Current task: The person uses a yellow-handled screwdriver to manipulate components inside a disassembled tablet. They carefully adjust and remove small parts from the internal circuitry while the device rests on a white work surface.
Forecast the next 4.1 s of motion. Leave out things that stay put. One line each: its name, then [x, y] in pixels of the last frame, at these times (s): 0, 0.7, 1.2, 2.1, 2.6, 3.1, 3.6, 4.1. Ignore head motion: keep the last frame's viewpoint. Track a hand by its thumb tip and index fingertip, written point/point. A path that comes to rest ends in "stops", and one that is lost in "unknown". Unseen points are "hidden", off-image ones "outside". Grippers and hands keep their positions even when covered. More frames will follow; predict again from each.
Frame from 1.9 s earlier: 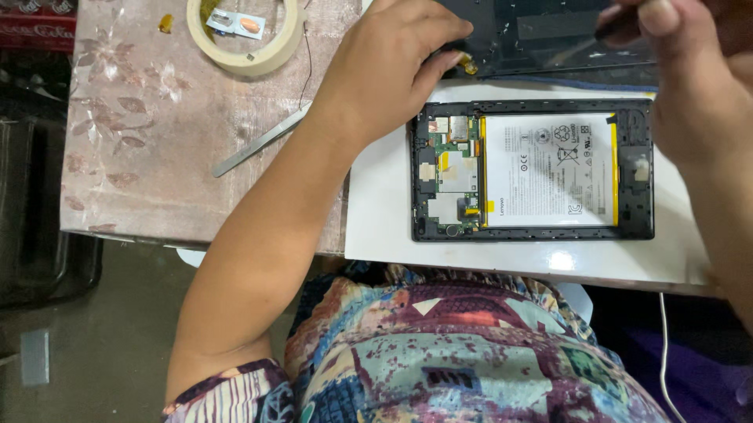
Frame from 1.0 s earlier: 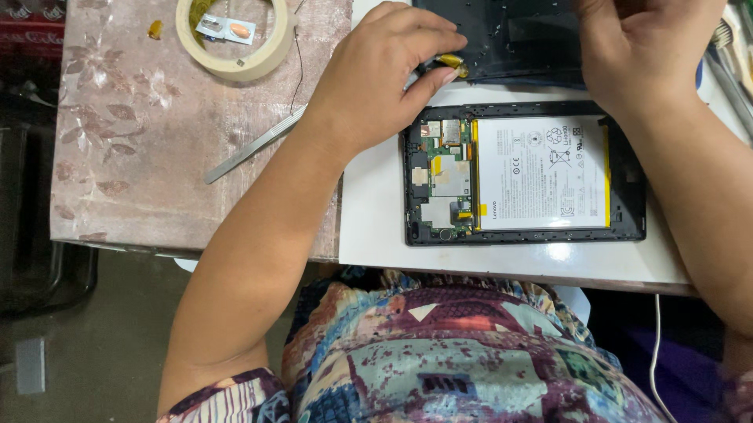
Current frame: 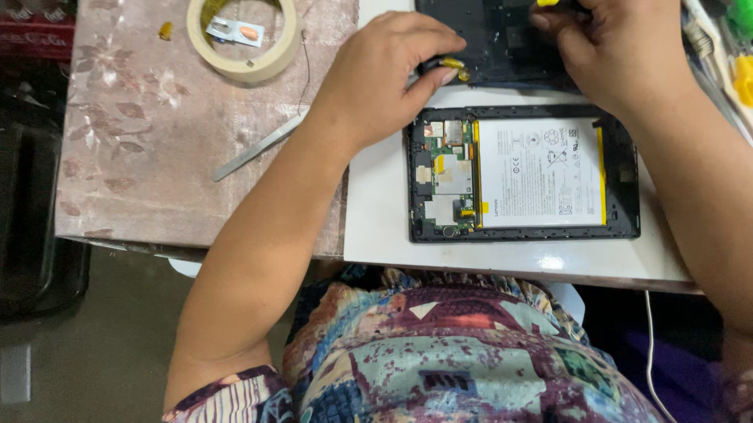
black precision screwdriver with yellow cap: [551, 9] hidden hidden [458, 172] [444, 195] [437, 207] [425, 223] [455, 217]
left hand: [447, 74]/[456, 45] [446, 75]/[452, 49] [446, 76]/[451, 51] [454, 114]/[463, 45] [452, 121]/[471, 39] [456, 132]/[469, 42] [459, 136]/[468, 42] [457, 138]/[466, 44]

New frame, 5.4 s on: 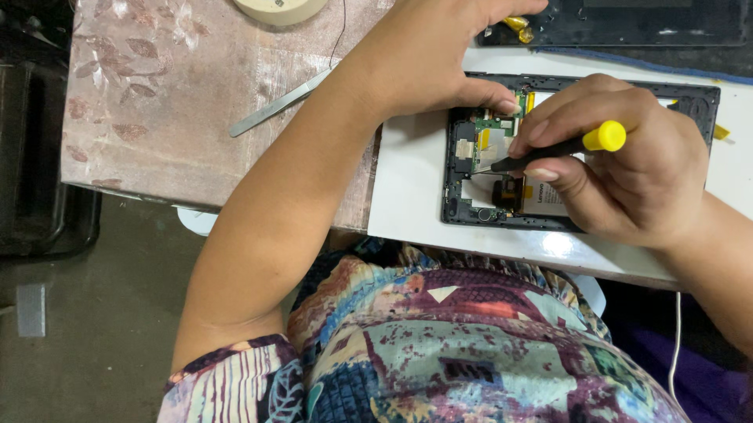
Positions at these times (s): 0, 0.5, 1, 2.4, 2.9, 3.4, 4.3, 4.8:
black precision screwdriver with yellow cap: [547, 153] [546, 154] [545, 159] [549, 160] [541, 173] [545, 167] hidden hidden
right hand: [526, 157]/[551, 127] [522, 159]/[546, 129] [519, 165]/[542, 133] [520, 165]/[546, 134] [508, 175]/[547, 152] [506, 182]/[544, 141] [488, 199]/[486, 184] [492, 199]/[494, 174]

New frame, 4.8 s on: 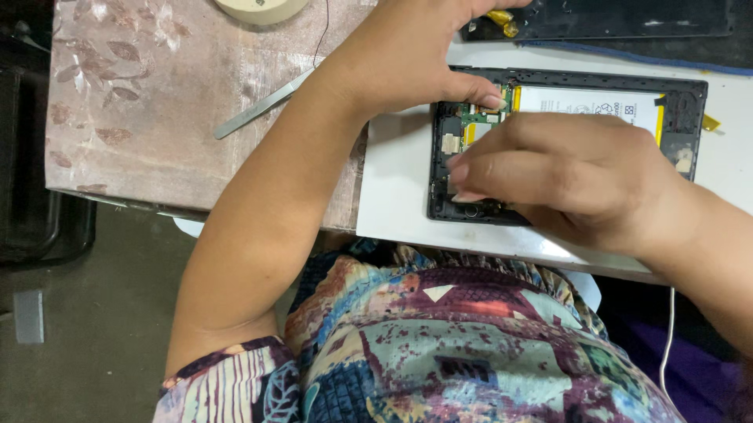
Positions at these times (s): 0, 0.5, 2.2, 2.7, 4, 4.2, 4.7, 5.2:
black precision screwdriver with yellow cap: hidden hidden [593, 3] [594, 57] [512, 143] [512, 145] [509, 144] [512, 188]
left hand: [495, 108]/outside [494, 91]/outside [529, 21]/[535, 25] [522, 94]/[515, 63] [493, 96]/[519, 49] [493, 100]/[517, 49] [491, 102]/[512, 52] [494, 109]/[519, 52]
right hand: [481, 194]/[480, 169] [490, 148]/[480, 131] outside [529, 79]/[554, 56] [504, 160]/[507, 110] [503, 159]/[509, 112] [493, 159]/[509, 106] [470, 223]/[485, 202]

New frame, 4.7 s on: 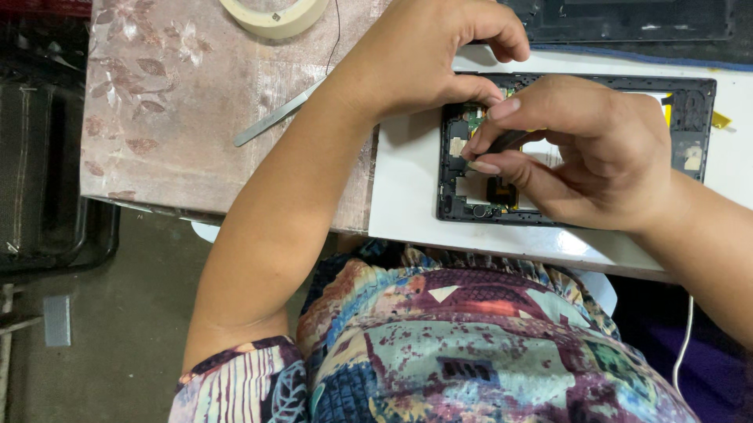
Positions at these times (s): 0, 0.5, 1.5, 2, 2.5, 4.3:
black precision screwdriver with yellow cap: [506, 141] [507, 183] hidden hidden [500, 154] hidden
right hand: [493, 156]/[504, 103] [468, 218]/[480, 196] [494, 178]/[496, 165] [483, 172]/[469, 146] [472, 172]/[501, 125] [462, 186]/[477, 146]

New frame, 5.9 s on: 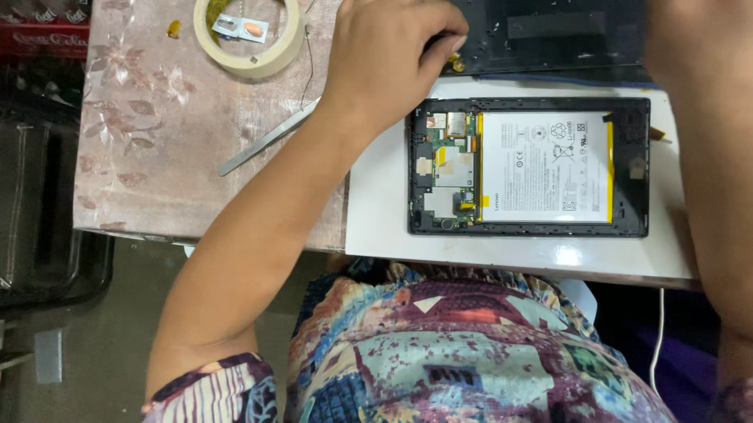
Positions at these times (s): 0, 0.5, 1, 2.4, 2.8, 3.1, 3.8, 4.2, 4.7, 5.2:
black precision screwdriver with yellow cap: hidden hidden hidden [580, 38] [586, 45] [520, 69] [515, 80] [520, 78] [518, 85] [518, 100]

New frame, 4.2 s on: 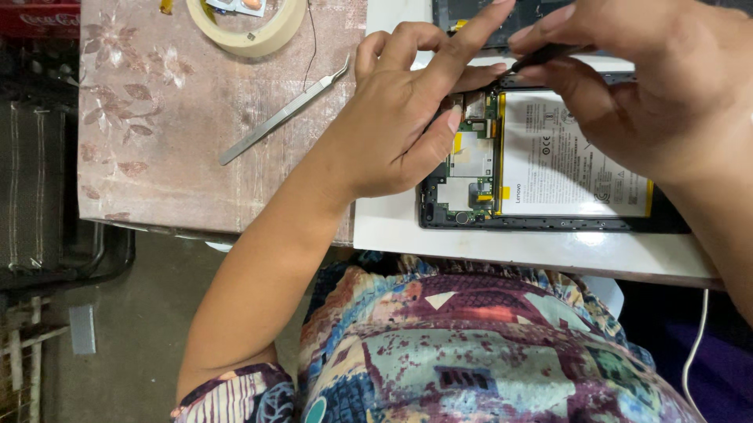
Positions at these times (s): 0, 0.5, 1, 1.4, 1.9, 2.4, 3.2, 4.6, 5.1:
black precision screwdriver with yellow cap: [548, 53] [544, 61] [544, 80] [460, 62] [505, 34] [552, 143] [561, 219] hidden [528, 218]
left hand: [444, 124]/[480, 13] [444, 119]/[474, 10] [434, 119]/[471, 22] [392, 99]/[412, 1] [405, 112]/[424, 9] [429, 192]/[513, 94] [434, 261]/[500, 176] [422, 221]/[452, 174] [427, 245]/[428, 210]
right hand: [537, 61]/[566, 35] [546, 64]/[578, 38] [523, 86]/[567, 55] [465, 51]/[465, 30] [499, 67]/[505, 20] [543, 160]/[572, 110] [550, 229]/[540, 214] [501, 226]/[509, 181] [486, 241]/[493, 214]

